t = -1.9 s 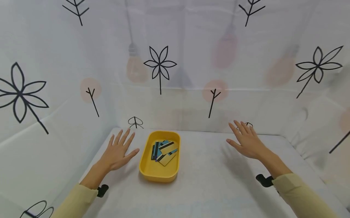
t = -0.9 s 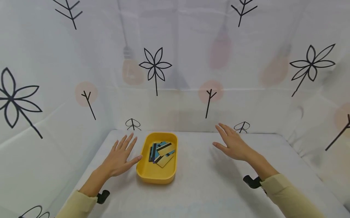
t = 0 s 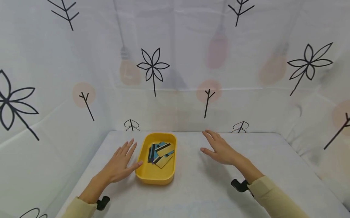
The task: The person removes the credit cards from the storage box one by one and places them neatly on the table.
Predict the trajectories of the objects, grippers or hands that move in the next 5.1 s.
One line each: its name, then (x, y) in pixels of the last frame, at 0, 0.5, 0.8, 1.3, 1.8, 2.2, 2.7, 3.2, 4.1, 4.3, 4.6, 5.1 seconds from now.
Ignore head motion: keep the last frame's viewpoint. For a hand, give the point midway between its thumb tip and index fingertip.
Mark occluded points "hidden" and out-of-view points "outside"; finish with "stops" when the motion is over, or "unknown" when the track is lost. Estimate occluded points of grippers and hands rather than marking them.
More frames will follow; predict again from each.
gold credit card with black stripe: (164, 149) (164, 149) (164, 149) (164, 149) (164, 149) (164, 149) (164, 149) (159, 150) (157, 155) stops
left hand: (144, 153) (145, 156) (147, 158) (149, 161) (151, 162) stops
right hand: (207, 141) (200, 144) (194, 147) (186, 148) (175, 149) (169, 150) (163, 149) (164, 148) (161, 156) (161, 157) (162, 155) (162, 154)

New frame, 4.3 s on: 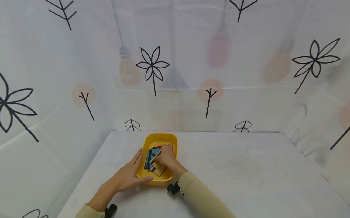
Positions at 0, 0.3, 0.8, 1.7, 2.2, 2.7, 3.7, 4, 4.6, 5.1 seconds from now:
gold credit card with black stripe: (157, 157) (156, 157) (156, 157) (154, 159) (153, 163) (152, 164) (155, 166) (160, 167) (169, 167) (173, 167)
right hand: (162, 157) (163, 156) (163, 154) (161, 157) (158, 163) (157, 163) (163, 160) (167, 161) (176, 161) (180, 162)

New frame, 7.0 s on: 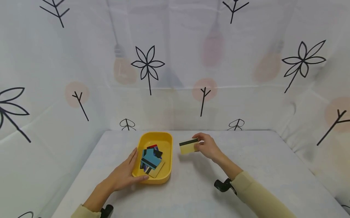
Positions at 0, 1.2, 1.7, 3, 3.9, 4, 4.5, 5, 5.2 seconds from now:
right hand: (199, 143) (202, 139) (200, 139) (200, 141) (200, 139) (199, 138) (192, 139) (185, 142) (182, 144)

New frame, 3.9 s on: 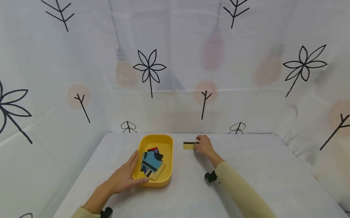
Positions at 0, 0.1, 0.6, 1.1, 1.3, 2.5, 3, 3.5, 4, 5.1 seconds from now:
right hand: (201, 142) (200, 141) (193, 142) (186, 145) (182, 147) (164, 157) (157, 161) (155, 161) (155, 165) (156, 159)

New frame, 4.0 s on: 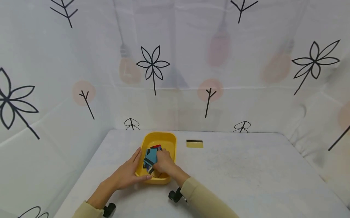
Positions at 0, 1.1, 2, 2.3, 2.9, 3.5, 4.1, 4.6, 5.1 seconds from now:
blue credit card with black stripe: (153, 157) (152, 157) (154, 154) (157, 153) (164, 152) (173, 150) (180, 149) (186, 148) (193, 147)
right hand: (158, 163) (159, 157) (161, 150) (164, 149) (171, 148) (180, 146) (187, 146) (194, 145) (202, 144)

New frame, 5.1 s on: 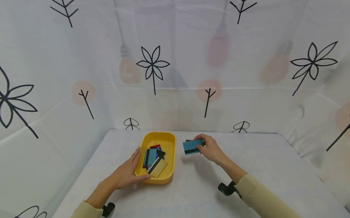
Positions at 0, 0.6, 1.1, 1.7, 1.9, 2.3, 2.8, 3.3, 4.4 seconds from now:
blue credit card with black stripe: (192, 147) (204, 144) (209, 143) (214, 141) (214, 141) (214, 142) stops
right hand: (201, 144) (212, 141) (217, 139) (222, 139) (223, 139) (223, 140) (222, 141) (222, 143) (216, 138)

